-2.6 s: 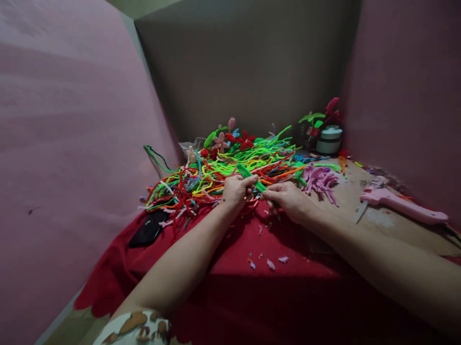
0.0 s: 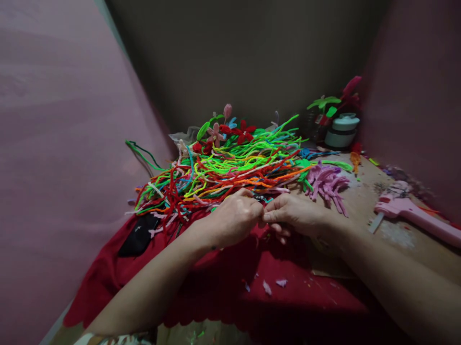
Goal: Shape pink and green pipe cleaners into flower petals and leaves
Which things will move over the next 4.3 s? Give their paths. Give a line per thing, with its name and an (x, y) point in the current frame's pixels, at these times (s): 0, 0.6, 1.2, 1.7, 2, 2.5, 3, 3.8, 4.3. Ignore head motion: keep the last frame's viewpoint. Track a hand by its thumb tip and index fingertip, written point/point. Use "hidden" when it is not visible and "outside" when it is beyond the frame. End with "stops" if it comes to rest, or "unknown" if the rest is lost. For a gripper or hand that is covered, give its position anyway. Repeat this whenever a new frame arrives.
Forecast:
green pipe cleaner leaf: (265, 203) (260, 197) (259, 201) (257, 193) (259, 197) (262, 213) (246, 186) (246, 192) (249, 195)
left hand: (259, 215)/(256, 223) (252, 202)/(253, 204) (253, 204)/(254, 211) (249, 197)/(252, 200) (254, 201)/(256, 207) (251, 209)/(254, 216) (244, 198)/(245, 195) (252, 192)/(251, 197) (239, 183)/(238, 183)
right hand: (263, 221)/(275, 230) (263, 203)/(267, 209) (263, 205)/(260, 210) (258, 200)/(263, 207) (265, 203)/(263, 210) (265, 213)/(266, 215) (259, 204)/(262, 216) (255, 209)/(257, 220) (255, 210)/(261, 225)

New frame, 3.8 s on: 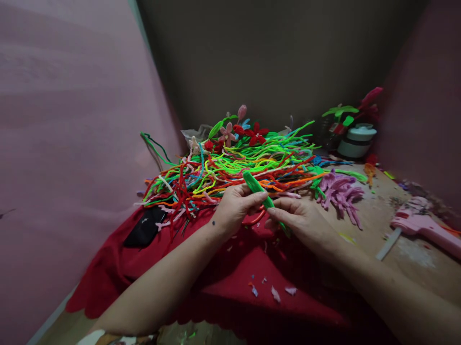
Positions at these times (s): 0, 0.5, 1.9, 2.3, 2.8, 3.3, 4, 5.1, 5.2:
green pipe cleaner leaf: (261, 193) (263, 196) (257, 209) (262, 203) (264, 201) (266, 198) (263, 199) (268, 202) (268, 201)
left hand: (268, 193)/(265, 199) (256, 183)/(253, 183) (245, 192)/(246, 193) (256, 189)/(256, 188) (263, 194)/(260, 199) (273, 205)/(268, 205) (271, 206)/(268, 207) (274, 201)/(270, 209) (273, 198)/(268, 208)
right hand: (269, 211)/(269, 222) (268, 212)/(273, 228) (266, 225)/(278, 244) (268, 220)/(277, 238) (266, 216)/(273, 230) (267, 215)/(268, 231) (267, 215)/(274, 233) (269, 212)/(269, 227) (269, 211)/(271, 226)

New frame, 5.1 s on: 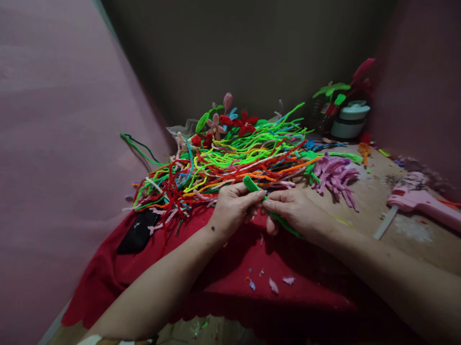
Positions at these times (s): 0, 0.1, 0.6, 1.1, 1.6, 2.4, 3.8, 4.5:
green pipe cleaner leaf: (259, 194) (259, 193) (261, 200) (275, 180) (275, 182) (282, 191) (278, 185) (279, 187)
left hand: (265, 192)/(262, 201) (264, 190)/(260, 200) (259, 184)/(256, 190) (281, 199)/(278, 204) (279, 203)/(274, 220) (280, 213)/(270, 227) (275, 209)/(273, 216) (274, 206)/(275, 219)
right hand: (261, 204)/(262, 219) (261, 204)/(264, 218) (257, 211)/(264, 224) (270, 186)/(261, 185) (269, 186)/(258, 183) (290, 165)/(288, 173) (286, 169)/(283, 168) (287, 171)/(289, 176)

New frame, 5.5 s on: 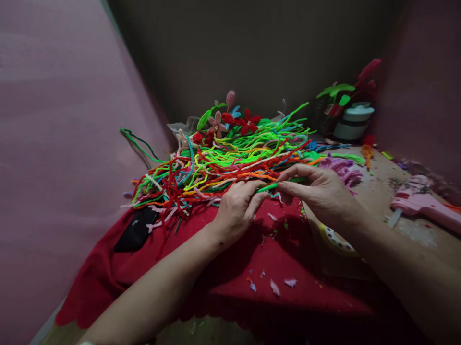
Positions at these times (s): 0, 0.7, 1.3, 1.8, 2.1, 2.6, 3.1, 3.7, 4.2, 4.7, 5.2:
green pipe cleaner leaf: (269, 187) (270, 193) (268, 189) (272, 185) (275, 190) (281, 187) (274, 180) (308, 152) (305, 143) (310, 149) (311, 160)
left hand: (265, 194)/(268, 188) (265, 196)/(267, 198) (262, 190)/(264, 196) (270, 196)/(269, 197) (274, 202)/(275, 202) (277, 206)/(275, 212) (274, 200)/(270, 206) (307, 168)/(298, 171) (300, 158)/(295, 162) (306, 155)/(300, 153) (273, 161)/(271, 166)
right hand: (277, 185)/(278, 186) (281, 192)/(276, 196) (278, 184)/(273, 174) (281, 180)/(279, 184) (278, 179)/(278, 188) (274, 186)/(276, 194) (292, 177)/(289, 159) (280, 226)/(272, 228) (285, 221)/(282, 225) (286, 220)/(282, 224) (292, 206)/(287, 217)

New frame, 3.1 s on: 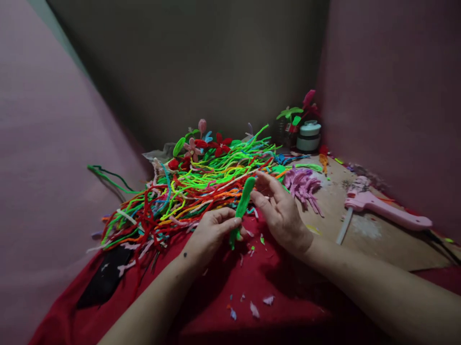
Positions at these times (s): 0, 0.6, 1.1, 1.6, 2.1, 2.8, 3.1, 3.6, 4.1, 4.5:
green pipe cleaner leaf: (244, 199) (272, 169) (271, 160) (277, 165) (278, 174) stops
red and yellow handled scissors: hidden hidden hidden hidden (232, 215) (233, 231) (235, 236) (233, 241) (232, 246) (231, 250)
left hand: (244, 220)/(243, 226) (273, 183)/(267, 187) (268, 174)/(265, 178) (273, 171)/(269, 169) (239, 183)/(239, 187) (221, 233)/(224, 233) (222, 244)/(229, 239) (222, 238)/(228, 237) unknown
right hand: (252, 197)/(250, 180) (240, 249)/(236, 250) (251, 241)/(251, 244) (253, 238)/(252, 243) (259, 224)/(257, 234) (259, 220)/(253, 222) (257, 220)/(249, 222) (237, 219)/(227, 215) (237, 208)/(236, 207) (240, 223)/(243, 230)

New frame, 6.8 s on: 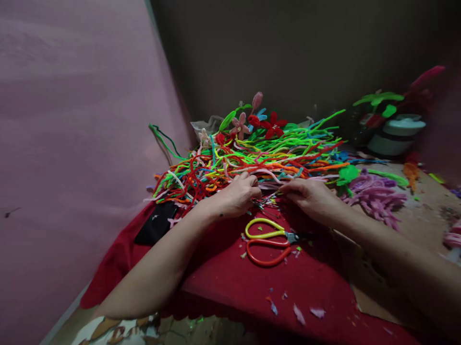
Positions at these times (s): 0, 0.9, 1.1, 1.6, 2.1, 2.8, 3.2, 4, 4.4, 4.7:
thin wire stem with pale tip: hidden hidden hidden hidden hidden hidden hidden (270, 194) (268, 168) (296, 180)
left hand: (256, 202)/(259, 201) (259, 196)/(258, 197) (257, 194)/(256, 195) (263, 191)/(260, 188) (260, 185)/(258, 184) (243, 186)/(241, 191) (253, 191)/(252, 193) (265, 180)/(265, 181) (269, 165)/(266, 167) (305, 171)/(295, 171)
right hand: (287, 193)/(278, 193) (291, 186)/(292, 190) (289, 184)/(292, 188) (290, 182)/(292, 186) (288, 184)/(290, 188) (292, 181)/(295, 185) (288, 186)/(289, 187) (285, 186)/(286, 190) (283, 190)/(275, 194) (296, 204)/(291, 208)

